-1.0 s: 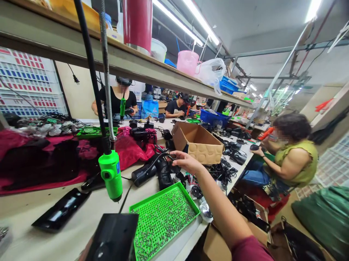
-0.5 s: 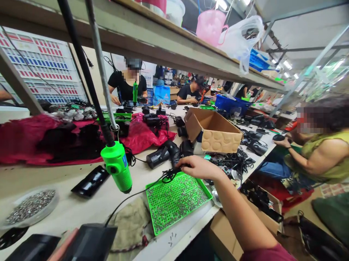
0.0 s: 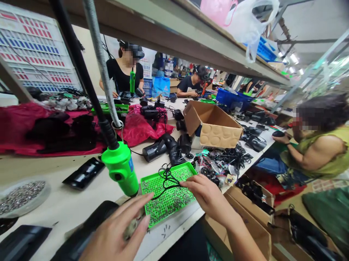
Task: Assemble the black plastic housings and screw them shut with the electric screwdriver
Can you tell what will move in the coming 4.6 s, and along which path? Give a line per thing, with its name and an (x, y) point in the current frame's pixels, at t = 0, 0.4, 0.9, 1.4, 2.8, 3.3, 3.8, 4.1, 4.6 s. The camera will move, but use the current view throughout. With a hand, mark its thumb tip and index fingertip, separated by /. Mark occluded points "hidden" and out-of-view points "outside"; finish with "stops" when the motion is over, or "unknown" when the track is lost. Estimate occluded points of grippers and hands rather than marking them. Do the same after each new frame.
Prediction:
black plastic housing with metal bracket and power cord: hidden (92, 220) (85, 229) outside outside outside outside (75, 242) (72, 249)
green electric screwdriver: (121, 168) (132, 141) (103, 149) (103, 149) (103, 149) (103, 149) (103, 149) (129, 160) (102, 167)
right hand: (190, 188)/(178, 186) (197, 209)/(185, 205) (147, 235)/(133, 210) (34, 202)/(48, 164) outside/(36, 221) outside/(70, 209) outside (139, 167)/(135, 155) (113, 156)/(95, 162)

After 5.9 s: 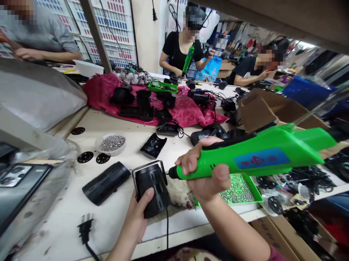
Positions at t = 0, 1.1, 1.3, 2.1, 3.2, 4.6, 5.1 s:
black plastic housing with metal bracket and power cord: (152, 188) (162, 189) (159, 175) (158, 197) (160, 202) (151, 183) (154, 187)
green electric screwdriver: (248, 157) (269, 168) (282, 175) (259, 180) (234, 194) hidden (247, 214)
left hand: (152, 185)/(148, 177) (161, 177)/(169, 181) (156, 169)/(164, 167) (162, 191)/(152, 177) (167, 195)/(158, 182) (156, 182)/(149, 173) (160, 184)/(155, 177)
right hand: (218, 167)/(203, 147) (242, 175)/(233, 154) (255, 182)/(240, 159) (229, 189)/(208, 164) (200, 213)/(182, 176) unknown

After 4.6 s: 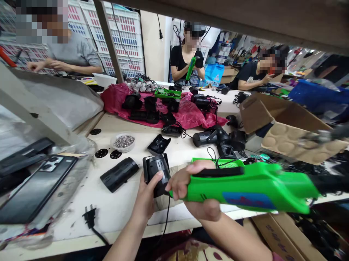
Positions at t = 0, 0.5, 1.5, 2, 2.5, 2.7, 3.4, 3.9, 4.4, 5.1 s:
black plastic housing with metal bracket and power cord: (157, 174) (160, 177) (161, 179) (162, 179) (161, 181) (161, 181) (157, 182) (154, 189) stops
green electric screwdriver: (245, 190) (219, 171) (218, 147) (218, 147) (218, 147) (218, 147) (218, 147) (222, 142) (212, 168) (221, 169)
right hand: (219, 210)/(196, 176) (209, 185)/(188, 162) (159, 193)/(167, 163) (160, 192)/(169, 165) (160, 195)/(167, 167) (162, 195)/(169, 168) (187, 166)/(197, 148) (212, 145)/(199, 132) (193, 186)/(174, 156) (207, 186)/(181, 155)

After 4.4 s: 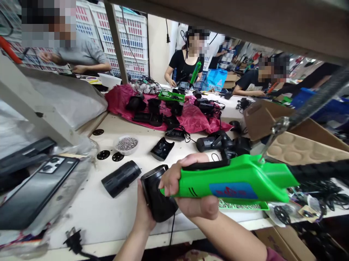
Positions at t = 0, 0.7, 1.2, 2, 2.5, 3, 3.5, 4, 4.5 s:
black plastic housing with metal bracket and power cord: (159, 194) (159, 196) (156, 198) (152, 198) (159, 194) (161, 187) (157, 189) stops
green electric screwdriver: (228, 181) (238, 183) (284, 194) (256, 172) (232, 166) (239, 166) (240, 165) (257, 168) (248, 160)
left hand: (141, 177)/(156, 176) (142, 180)/(157, 177) (136, 183)/(151, 176) (132, 184)/(142, 175) (138, 181)/(153, 176) (167, 183)/(151, 170) (159, 185)/(151, 174) (156, 185)/(152, 177) (152, 185)/(154, 181)
right hand: (215, 204)/(189, 166) (232, 205)/(196, 166) (286, 213)/(235, 169) (267, 182)/(226, 155) (229, 174)/(209, 151) (238, 173)/(215, 150) (246, 173)/(217, 148) (263, 175)/(231, 149) (259, 165)/(225, 145)

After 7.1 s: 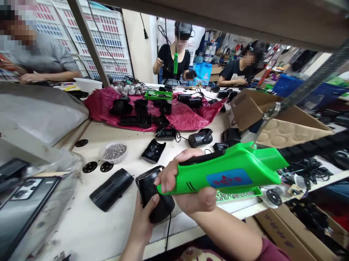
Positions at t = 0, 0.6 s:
green electric screwdriver: (221, 174) (198, 181)
right hand: (213, 194)/(185, 162) (175, 206)/(158, 170)

